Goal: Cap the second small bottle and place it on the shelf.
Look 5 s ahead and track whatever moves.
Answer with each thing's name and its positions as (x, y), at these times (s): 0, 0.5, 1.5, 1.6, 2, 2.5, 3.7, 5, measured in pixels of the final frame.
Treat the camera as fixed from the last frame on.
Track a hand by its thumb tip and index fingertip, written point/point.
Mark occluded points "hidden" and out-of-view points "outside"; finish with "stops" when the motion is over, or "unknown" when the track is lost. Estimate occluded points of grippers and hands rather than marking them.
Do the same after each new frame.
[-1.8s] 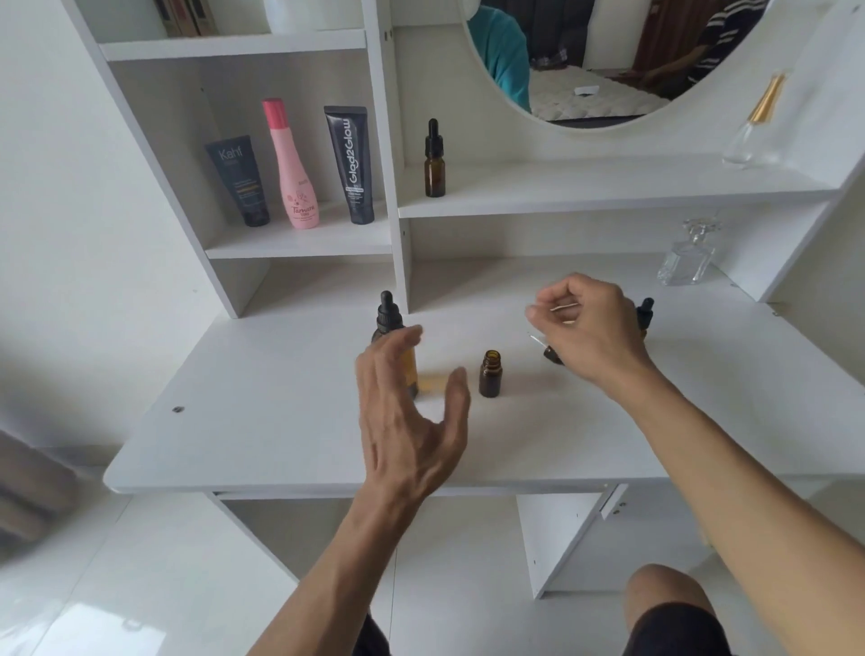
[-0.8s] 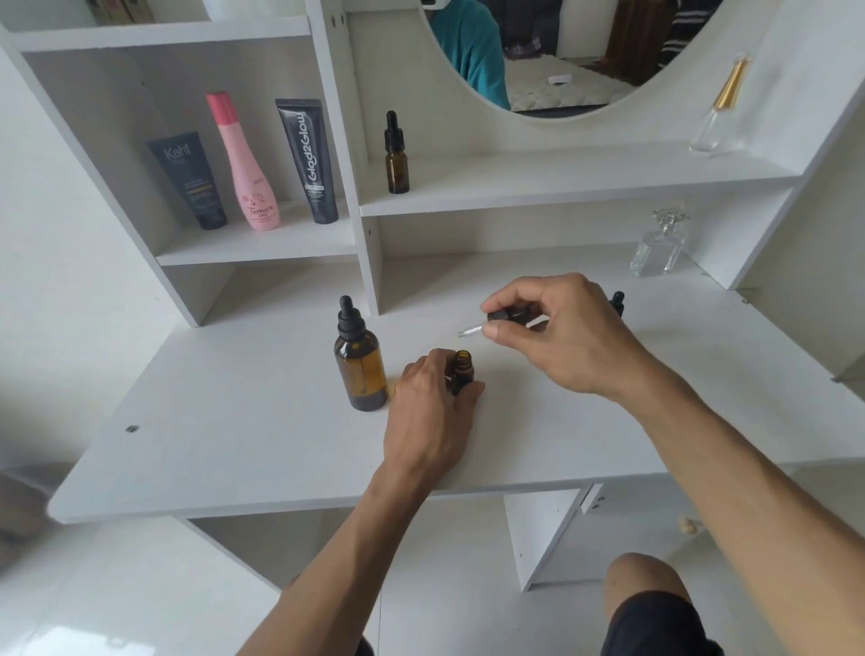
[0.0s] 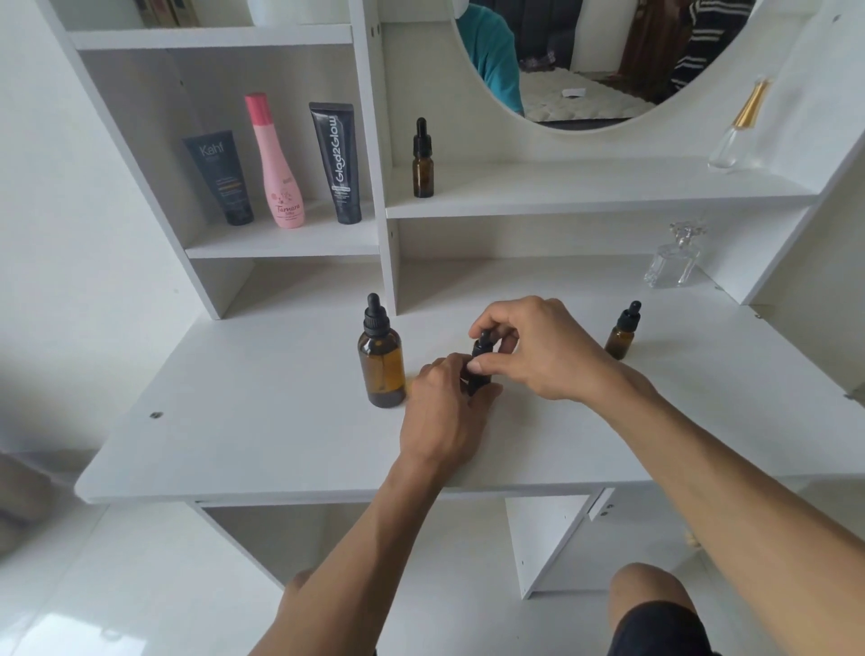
small amber glass bottle: (472, 379) (473, 379) (472, 379) (474, 379) (473, 380) (474, 380) (495, 208) (466, 174)
small black dropper cap: (482, 348) (483, 352) (482, 352) (484, 351) (485, 352) (484, 352) (511, 162) (467, 137)
left hand: (493, 380)/(480, 375) (496, 378)/(483, 376) (495, 380)/(483, 374) (496, 379)/(482, 374) (495, 381)/(482, 379) (495, 379)/(482, 374) (515, 358)/(471, 319) (516, 365)/(472, 323)
right hand: (469, 369)/(471, 339) (475, 360)/(467, 341) (478, 361)/(472, 339) (480, 362)/(470, 342) (473, 363)/(475, 343) (477, 363)/(471, 337) (498, 165)/(500, 156) (477, 145)/(496, 121)

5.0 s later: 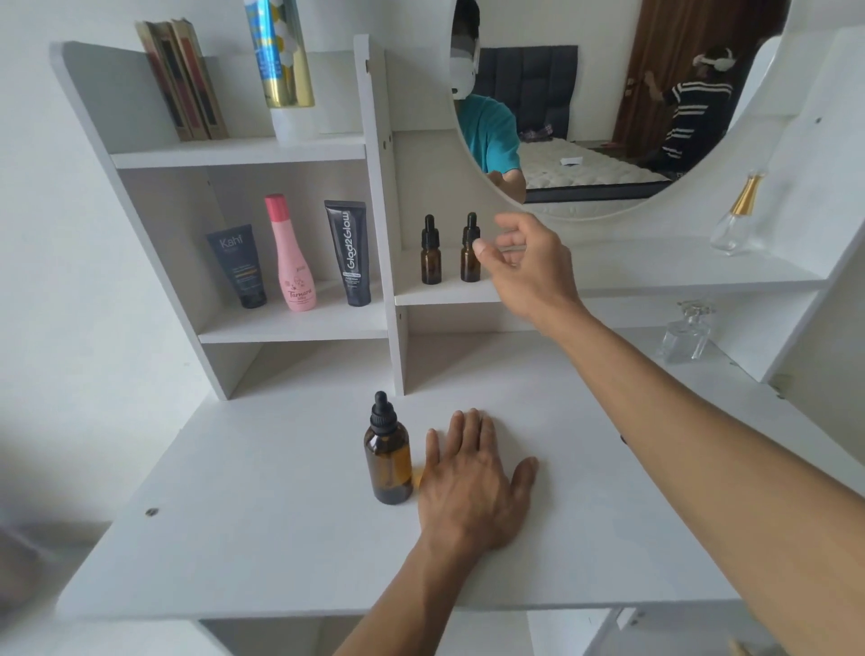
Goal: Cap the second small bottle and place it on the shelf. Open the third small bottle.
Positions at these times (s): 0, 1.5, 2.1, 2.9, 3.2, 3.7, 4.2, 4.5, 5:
small amber glass bottle: (623, 438) (569, 458) (509, 471) (508, 469) (509, 468) (509, 470) (516, 466) stops
small black dropper cap: hidden (579, 421) (515, 439) (514, 438) (514, 438) (514, 437) (572, 410) (574, 445) (574, 454)
left hand: (527, 455)/(480, 406) (535, 470)/(494, 421) (519, 472)/(503, 454) (520, 465)/(508, 457) (520, 464)/(507, 458) (520, 464)/(505, 457) (521, 467)/(505, 452) (521, 465)/(505, 449) (523, 468)/(508, 458)
right hand: (481, 240)/(498, 216) (566, 431)/(563, 402) (508, 452)/(503, 424) (514, 443)/(502, 415) (514, 445)/(499, 414) (504, 450)/(498, 420) (558, 420)/(560, 395) (563, 451)/(562, 429) (562, 456)/(562, 429)

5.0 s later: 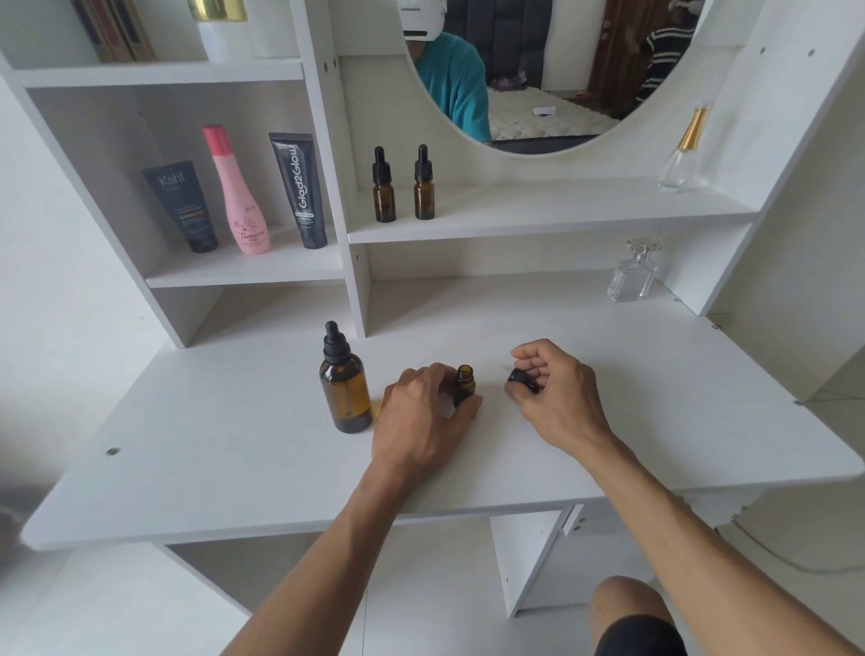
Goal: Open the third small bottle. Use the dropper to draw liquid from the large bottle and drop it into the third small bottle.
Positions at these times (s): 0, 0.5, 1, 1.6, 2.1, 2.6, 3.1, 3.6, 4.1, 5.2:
large glass dropper with black cap: (335, 344) (335, 344) (335, 344) (335, 344) (340, 342) (348, 308) (338, 285) (342, 330) (350, 307) (388, 245)
left hand: (475, 394)/(463, 387) (477, 394)/(463, 383) (481, 403)/(449, 363) (370, 385)/(328, 376) (366, 384)/(329, 355) (372, 383)/(332, 355) (373, 384)/(334, 354) stops
right hand: (514, 385)/(515, 360) (509, 388)/(515, 357) (497, 397)/(512, 351) (412, 346)/(418, 324) (316, 351)/(334, 322) (334, 317)/(334, 307) (326, 255)/(327, 266) (322, 299)/(335, 321) (338, 281)/(346, 290) (382, 207)/(382, 210)

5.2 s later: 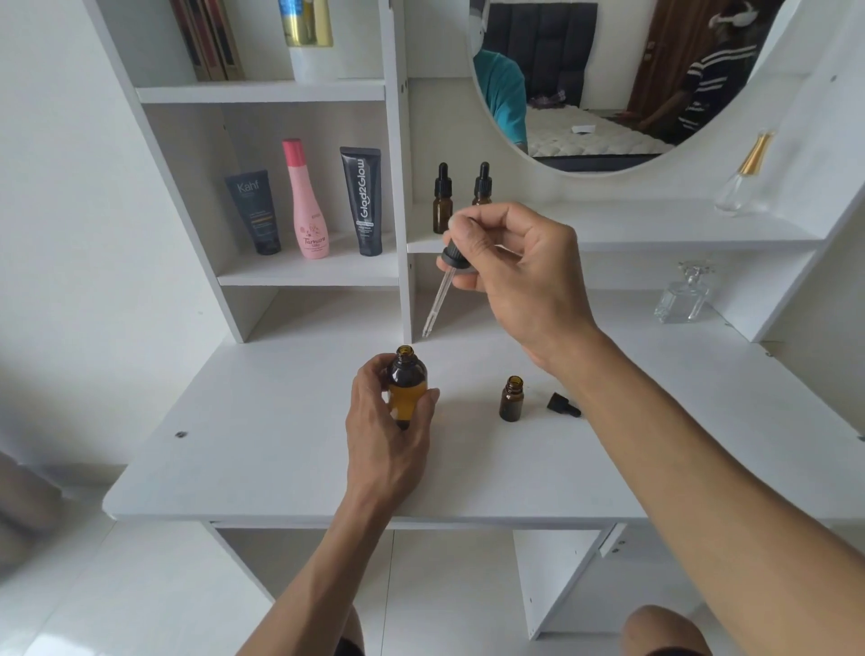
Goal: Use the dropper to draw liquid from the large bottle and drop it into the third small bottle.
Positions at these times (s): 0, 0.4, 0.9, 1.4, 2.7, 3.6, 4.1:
large glass dropper with black cap: (456, 256) (525, 274) (545, 312) (545, 317) (535, 319) (520, 295) (424, 273)
right hand: (457, 220)/(456, 223) (527, 240)/(521, 250) (543, 281)/(540, 290) (542, 287)/(540, 294) (532, 283)/(536, 302) (525, 259)/(525, 275) (418, 239)/(424, 249)

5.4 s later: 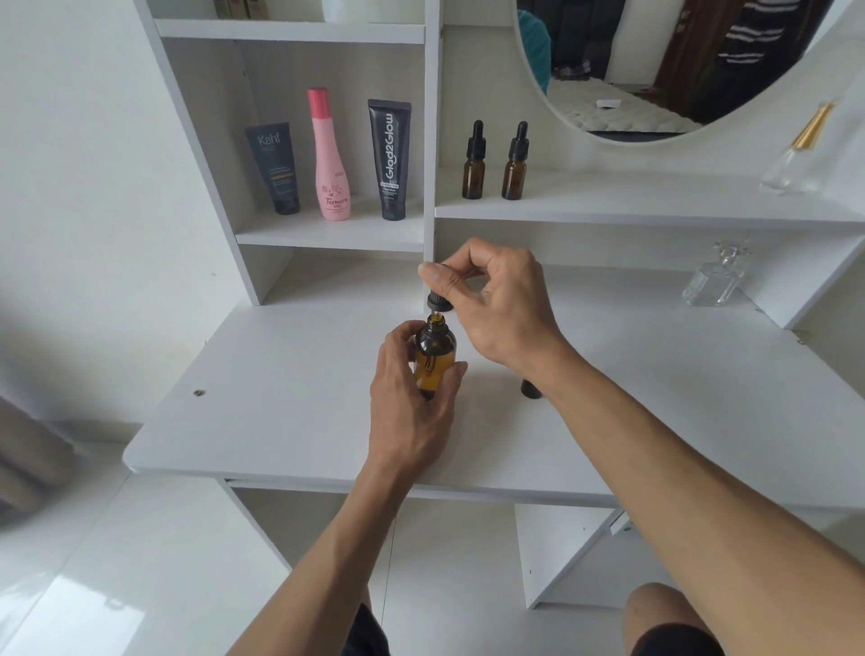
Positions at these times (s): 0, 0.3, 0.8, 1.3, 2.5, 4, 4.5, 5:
large glass dropper with black cap: (439, 299) (438, 307) (453, 264) (541, 224) (581, 285) (566, 299) (573, 291) (577, 286)
right hand: (422, 262)/(438, 285) (422, 268)/(437, 291) (447, 227)/(455, 244) (546, 174)/(548, 195) (577, 245)/(585, 262) (561, 259)/(565, 284) (571, 249)/(576, 277) (574, 243)/(583, 272)

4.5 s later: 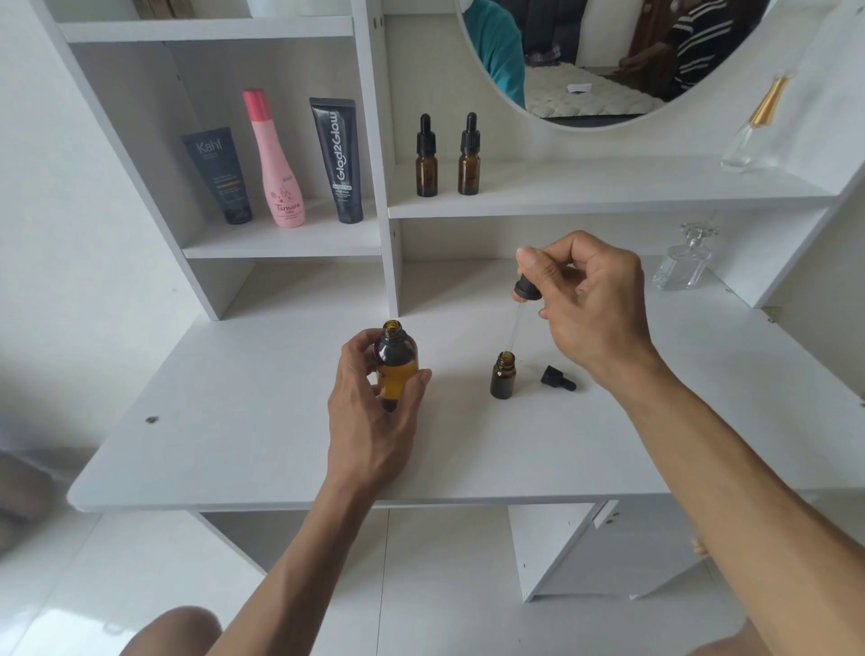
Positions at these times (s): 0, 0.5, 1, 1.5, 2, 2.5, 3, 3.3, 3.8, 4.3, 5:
large glass dropper with black cap: (528, 288) (532, 283) (532, 276) (520, 261) (417, 222) (395, 247) (392, 287) (390, 296) (393, 296) (393, 295) (472, 222)
right hand: (522, 245)/(531, 273) (525, 238)/(536, 269) (528, 230)/(538, 262) (516, 210)/(528, 235) (406, 169)/(420, 190) (380, 204)/(388, 222) (376, 244)/(387, 271) (369, 254)/(387, 278) (373, 255)/(391, 277) (371, 251)/(390, 275) (471, 165)/(476, 198)

